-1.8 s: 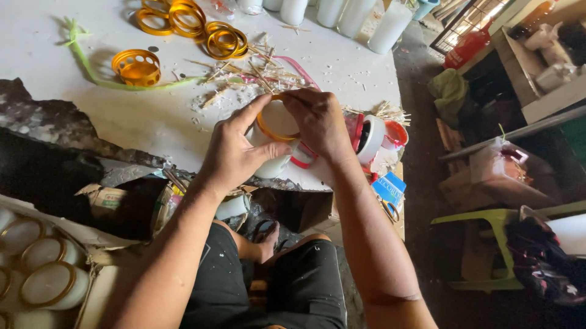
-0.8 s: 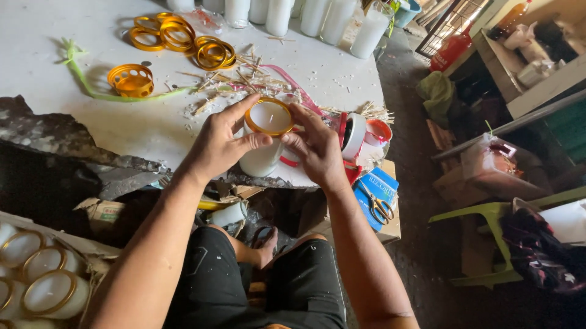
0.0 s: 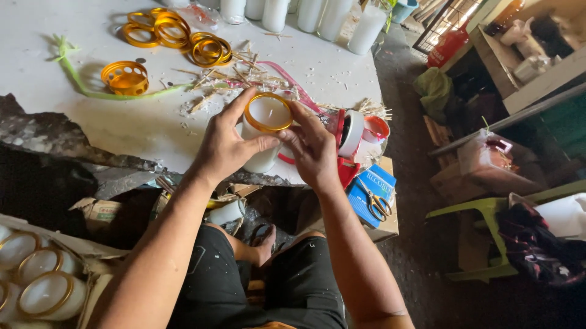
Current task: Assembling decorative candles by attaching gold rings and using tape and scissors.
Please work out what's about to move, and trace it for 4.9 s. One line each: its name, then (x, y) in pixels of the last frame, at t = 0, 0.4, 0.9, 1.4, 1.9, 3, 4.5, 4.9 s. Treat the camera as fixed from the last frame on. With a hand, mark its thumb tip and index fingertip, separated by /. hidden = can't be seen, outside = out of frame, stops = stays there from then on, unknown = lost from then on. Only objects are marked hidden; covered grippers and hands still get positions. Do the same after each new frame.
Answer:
strip of clear tape: hidden hidden hidden (359, 226) (343, 222) (295, 141) (276, 132) (295, 148)
left hand: (282, 143)/(253, 88) (277, 142)/(255, 89) (349, 208)/(344, 207) (329, 156)/(357, 180) (349, 173)/(351, 178) (239, 104)/(238, 102) (279, 155)/(248, 91) (278, 152)/(255, 91)
right hand: (281, 132)/(292, 101) (280, 132)/(293, 103) (361, 158)/(364, 149) (381, 287)/(396, 297) (331, 268)/(344, 259) (340, 163)/(342, 159) (281, 132)/(282, 121) (303, 151)/(304, 147)

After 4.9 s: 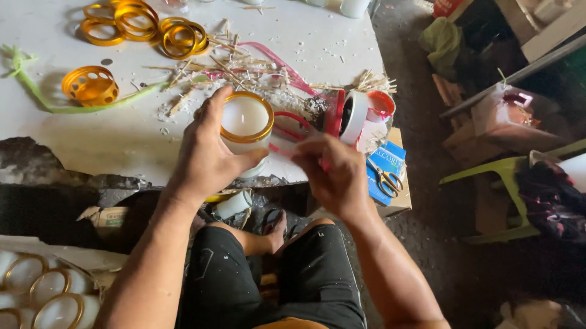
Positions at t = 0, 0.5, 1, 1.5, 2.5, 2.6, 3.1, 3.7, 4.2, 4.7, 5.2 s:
white candle in glass jar: (245, 133) (241, 142) (247, 129) (247, 133) (247, 133) (247, 133) (247, 133) (250, 133) (253, 128) (250, 135) (234, 135)
gold ring: (244, 117) (241, 123) (247, 116) (246, 113) (246, 113) (246, 113) (246, 113) (252, 111) (252, 112) (251, 121) (233, 123)
strip of clear tape: (282, 148) (269, 111) hidden hidden hidden hidden hidden hidden hidden hidden hidden
strip of clear tape: hidden hidden hidden hidden (337, 233) (339, 230) (290, 182) (281, 151) (291, 191) (292, 132) (256, 138)
left hand: (264, 153)/(227, 87) (255, 177)/(242, 91) (268, 155)/(230, 89) (265, 183)/(239, 156) (348, 164)/(354, 172) (347, 164)/(354, 172) (233, 165)/(240, 168) (216, 110)/(210, 112) (280, 149)/(206, 103) (267, 158)/(237, 109) (266, 152)/(209, 96)
right hand: (291, 151)/(291, 147) (264, 142)/(264, 83) (261, 136)/(263, 84) (374, 134)/(374, 125) (338, 294)/(354, 300) (340, 290)/(358, 295) (360, 209)/(364, 197) (338, 173)/(334, 165) (305, 211)/(305, 193) (311, 127)/(323, 130) (261, 144)/(260, 130)

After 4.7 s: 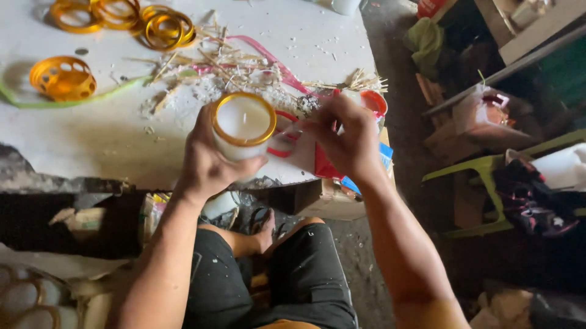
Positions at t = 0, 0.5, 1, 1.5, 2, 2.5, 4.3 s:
white candle in glass jar: (243, 133) (226, 133) (227, 137) (228, 143) (230, 125) (173, 194) (31, 311)
gold ring: (244, 119) (226, 121) (227, 122) (226, 122) (228, 117) (166, 194) (24, 304)
strip of clear tape: (287, 131) (250, 137) (269, 129) hidden hidden hidden hidden
left hand: (261, 157)/(230, 106) (260, 151)/(201, 92) (249, 157)/(210, 94) (222, 167)/(209, 84) (245, 156)/(208, 87) (198, 230)/(102, 184) (80, 282)/(14, 274)
right hand: (306, 126)/(319, 129) (255, 143)/(255, 128) (272, 124)/(292, 115) (265, 121)/(261, 92) (254, 116)/(250, 92) (237, 142)/(233, 142) (233, 156)/(231, 136)

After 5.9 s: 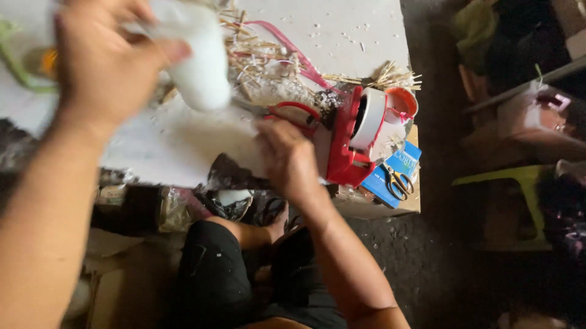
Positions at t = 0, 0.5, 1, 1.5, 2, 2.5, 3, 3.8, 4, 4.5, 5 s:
white candle in glass jar: (194, 57) (215, 131) (237, 123) (230, 120) (231, 117) (238, 113) (234, 119) (234, 119) (234, 119) (234, 122) (177, 165)
gold ring: hidden hidden hidden hidden hidden hidden hidden (130, 41) (161, 169) (267, 218) (284, 177)
red-handled scissors: (284, 115) (293, 124) (306, 126) (294, 115) (299, 102) (293, 136) (290, 125) stops
left hand: (192, 62)/(163, 40) (230, 140)/(170, 90) (249, 158)/(205, 105) (248, 156)/(209, 107) (246, 156)/(210, 106) (258, 157)/(213, 105) (184, 55)/(184, 48) (111, 59)/(106, 38) (153, 200)/(153, 184) (245, 157)/(229, 85) (175, 211)/(114, 161)
right hand: (259, 136)/(253, 123) (285, 130)/(288, 113) (310, 164)/(299, 119) (289, 152)/(273, 111) (291, 136)/(284, 103) (272, 142)/(281, 116) (270, 140)/(279, 124) (276, 140)/(283, 125) (271, 194)/(269, 171) (284, 233)/(277, 232) (277, 200)/(308, 153)

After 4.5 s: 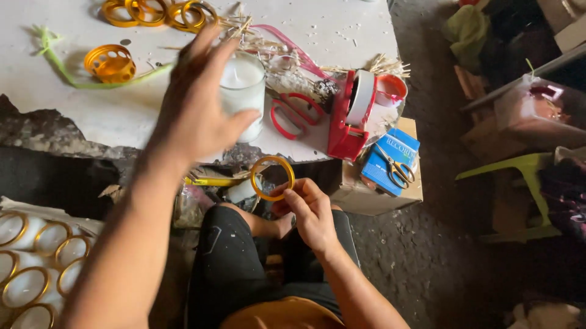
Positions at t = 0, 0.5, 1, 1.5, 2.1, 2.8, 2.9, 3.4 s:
white candle in glass jar: (241, 96) (193, 136) (199, 150) (209, 146) (215, 146) (222, 156) (220, 154) (234, 165)
gold ring: (272, 177) (285, 138) (202, 137) (267, 84) (267, 84) (252, 100) (211, 149) (249, 97)
left hand: (251, 113)/(236, 49) (195, 162)/(147, 117) (195, 184)/(151, 160) (217, 184)/(155, 155) (218, 186)/(158, 155) (222, 189)/(165, 154) (221, 188)/(166, 155) (222, 192)/(190, 166)
right hand: (287, 189)/(281, 191) (280, 159)/(304, 116) (206, 177)/(216, 121) (239, 122)/(262, 81) (256, 115)/(280, 76) (263, 107)/(287, 74) (241, 137)/(257, 99) (253, 123)/(262, 98)

